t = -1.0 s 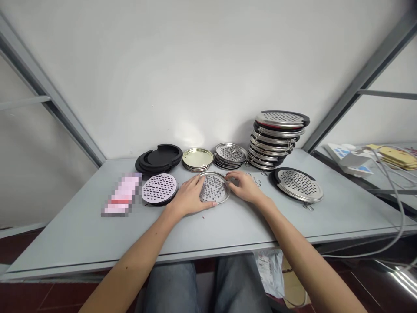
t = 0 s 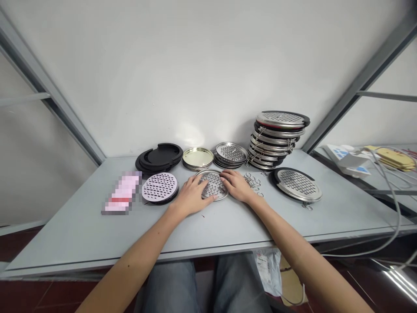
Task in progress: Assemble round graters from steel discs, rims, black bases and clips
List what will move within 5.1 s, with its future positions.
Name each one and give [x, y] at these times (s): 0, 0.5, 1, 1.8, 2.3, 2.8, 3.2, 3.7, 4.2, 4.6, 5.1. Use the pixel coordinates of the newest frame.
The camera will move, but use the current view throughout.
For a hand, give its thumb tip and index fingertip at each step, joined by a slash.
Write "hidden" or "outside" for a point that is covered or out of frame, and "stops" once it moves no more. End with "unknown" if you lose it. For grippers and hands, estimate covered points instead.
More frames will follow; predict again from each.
right hand: [221, 178]/[218, 176] [221, 178]/[218, 176] [220, 179]/[218, 176] [218, 182]/[217, 178] [218, 179]/[217, 180] [223, 174]/[218, 177] [220, 173]/[219, 183] [221, 175]/[217, 175] [219, 197]/[214, 173] stops

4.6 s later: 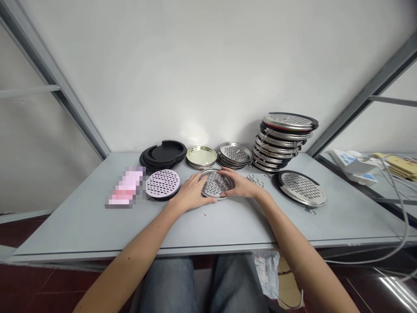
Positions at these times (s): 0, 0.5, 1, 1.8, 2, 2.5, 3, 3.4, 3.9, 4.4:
left hand: [217, 201]/[212, 177] [217, 201]/[211, 177] [217, 200]/[212, 177] [217, 199]/[211, 176] [216, 199]/[210, 174] [211, 188]/[204, 172] [212, 188]/[205, 185] [215, 191]/[208, 183] [213, 189]/[207, 187] [207, 187]/[204, 181]
right hand: [222, 196]/[217, 172] [222, 195]/[214, 172] [222, 196]/[213, 172] [222, 196]/[216, 168] [220, 185]/[216, 165] [221, 173]/[219, 168] [221, 172]/[218, 168] stops

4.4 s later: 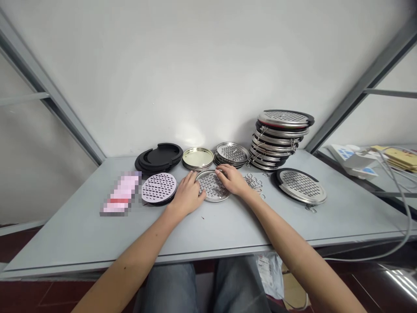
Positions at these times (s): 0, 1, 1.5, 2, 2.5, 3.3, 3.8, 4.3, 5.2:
perforated steel disc: [232, 151] [232, 151] [232, 151] [232, 151] [232, 151] [232, 152] [233, 153] [231, 150] [223, 148]
left hand: [204, 189]/[202, 183] [216, 203]/[202, 168] [216, 205]/[205, 166] [217, 208]/[208, 173] [206, 185]/[209, 187] [200, 166]/[207, 175] [212, 181]/[208, 180] [209, 177]/[208, 180] [210, 183]/[194, 157]
right hand: [216, 171]/[214, 170] [222, 171]/[220, 168] [223, 170]/[221, 170] [222, 173]/[220, 172] [233, 163]/[230, 157] [236, 160]/[231, 160] [239, 157]/[235, 157] [238, 157]/[233, 155] [244, 152]/[240, 152]

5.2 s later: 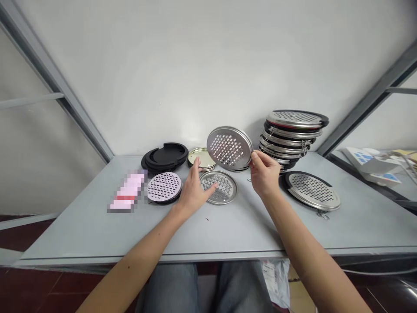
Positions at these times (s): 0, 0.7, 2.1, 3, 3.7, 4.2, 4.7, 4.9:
perforated steel disc: [230, 148] [218, 161] [218, 170] [221, 185] [220, 186] [220, 187] stops
left hand: [215, 184]/[200, 157] [213, 186]/[194, 153] [216, 188]/[205, 160] [218, 204]/[209, 176] [215, 205]/[207, 173] [218, 206]/[209, 171] [220, 207]/[212, 172] [220, 206]/[213, 173]
right hand: [252, 153]/[248, 153] [240, 159]/[239, 163] [236, 165]/[233, 173] [235, 175]/[242, 185] [234, 174]/[234, 179] [228, 177]/[225, 175] [230, 174]/[228, 173] [231, 174]/[228, 173]

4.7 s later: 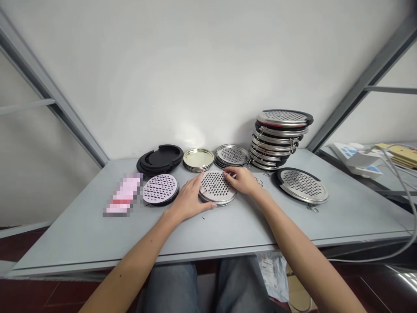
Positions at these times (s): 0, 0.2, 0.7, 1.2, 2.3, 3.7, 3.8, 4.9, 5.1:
left hand: [215, 206]/[206, 172] [215, 205]/[207, 173] [215, 207]/[208, 175] [215, 208]/[207, 179] [212, 201]/[210, 182] [210, 195]/[211, 186] [210, 195]/[211, 186] [215, 201]/[206, 173] [215, 202]/[205, 174]
right hand: [224, 174]/[222, 173] [225, 174]/[223, 173] [224, 174]/[222, 173] [223, 176]/[221, 174] [221, 176]/[219, 171] [216, 186]/[213, 178] [216, 186]/[213, 178] [215, 196]/[212, 172] [215, 198]/[211, 174]

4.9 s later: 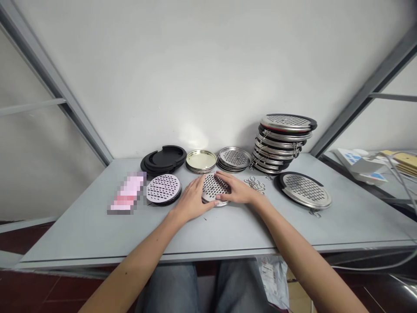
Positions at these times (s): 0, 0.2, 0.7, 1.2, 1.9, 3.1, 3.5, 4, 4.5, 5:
perforated steel disc: [216, 189] [216, 189] [216, 190] [217, 190] [216, 187] [217, 187] [217, 187] [217, 188] [218, 180] [218, 180]
left hand: [218, 203]/[209, 174] [218, 204]/[209, 175] [216, 204]/[210, 179] [216, 201]/[210, 179] [210, 194]/[207, 181] [212, 197]/[208, 181] [213, 197]/[208, 179] [215, 205]/[210, 180] [212, 189]/[208, 177] [212, 190]/[210, 176]
right hand: [218, 198]/[215, 174] [217, 199]/[214, 175] [220, 188]/[216, 173] [217, 192]/[213, 176] [224, 198]/[221, 174] [224, 199]/[221, 174] [224, 200]/[222, 174] [224, 189]/[220, 176] [225, 193]/[221, 173] [228, 184]/[223, 174]

